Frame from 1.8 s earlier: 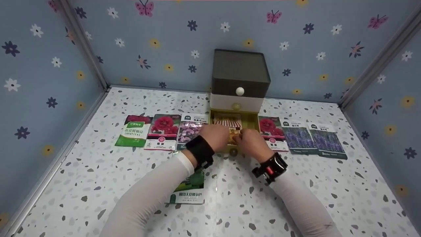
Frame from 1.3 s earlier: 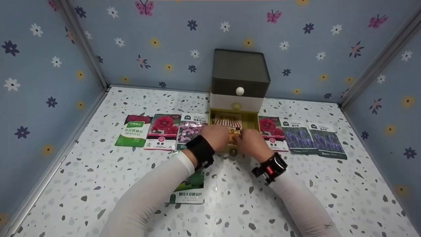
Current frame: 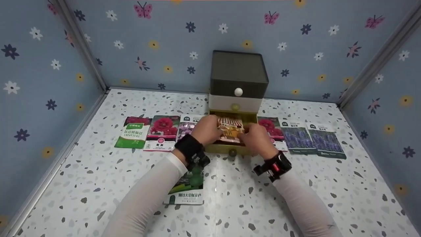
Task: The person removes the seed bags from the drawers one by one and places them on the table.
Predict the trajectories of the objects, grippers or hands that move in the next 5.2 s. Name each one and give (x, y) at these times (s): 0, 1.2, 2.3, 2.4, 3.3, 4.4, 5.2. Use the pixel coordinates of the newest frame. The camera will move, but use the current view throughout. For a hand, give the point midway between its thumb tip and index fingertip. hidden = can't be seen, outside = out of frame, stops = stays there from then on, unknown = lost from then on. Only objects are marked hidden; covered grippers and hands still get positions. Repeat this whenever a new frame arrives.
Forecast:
pink seed packet with striped awning picture: (229, 130) (225, 137) (202, 161) (200, 164) (200, 176) (218, 179) (221, 179)
left hand: (213, 129) (209, 139) (184, 152) (182, 155) (184, 166) (201, 169) (204, 169)
right hand: (234, 129) (232, 135) (211, 156) (209, 158) (210, 170) (228, 173) (231, 173)

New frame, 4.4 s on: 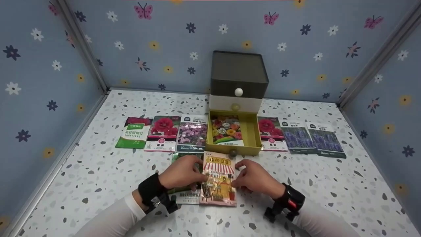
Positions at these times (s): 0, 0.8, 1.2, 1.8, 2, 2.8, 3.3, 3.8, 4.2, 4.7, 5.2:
left hand: (202, 169) (205, 169) (205, 171) (204, 170) (204, 170) (209, 156) (215, 137) (218, 130) (218, 135) stops
right hand: (228, 173) (231, 173) (232, 173) (232, 174) (232, 173) (236, 159) (242, 136) (240, 131) (237, 128) (233, 132) (234, 134)

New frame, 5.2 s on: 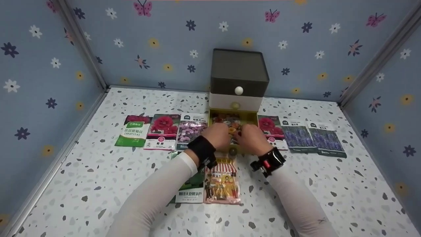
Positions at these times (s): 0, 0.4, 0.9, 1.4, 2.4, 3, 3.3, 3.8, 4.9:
seed packet with multicolored flowers: (232, 130) (233, 129) (233, 129) (233, 130) (230, 130) (230, 132) (233, 133) (235, 139) (245, 162)
left hand: (220, 135) (222, 135) (220, 132) (219, 126) (214, 121) (216, 126) (216, 127) (218, 135) (225, 156)
right hand: (234, 133) (234, 133) (236, 130) (236, 127) (235, 126) (237, 131) (240, 130) (244, 134) (254, 155)

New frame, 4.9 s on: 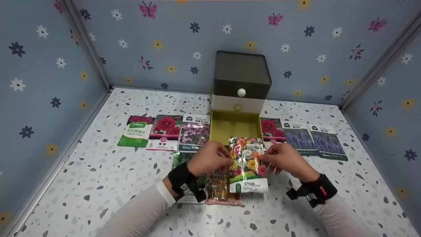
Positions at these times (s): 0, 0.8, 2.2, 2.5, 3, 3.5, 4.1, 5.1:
seed packet with multicolored flowers: (247, 164) (254, 177) (259, 180) stops
left hand: (227, 157) (235, 169) (239, 174) (238, 175) (237, 174) (236, 169) (227, 148) (213, 83)
right hand: (256, 156) (263, 167) (268, 171) (266, 172) (266, 173) (267, 170) (258, 161) (230, 153)

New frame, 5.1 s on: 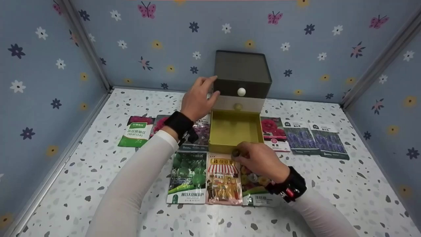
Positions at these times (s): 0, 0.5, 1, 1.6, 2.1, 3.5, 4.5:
yellow-green drawer: (236, 132) (236, 132) (236, 132) (236, 132) (235, 128) (235, 117) (235, 115)
right hand: (230, 153) (228, 154) (226, 153) (225, 152) (226, 143) (229, 122) (230, 119)

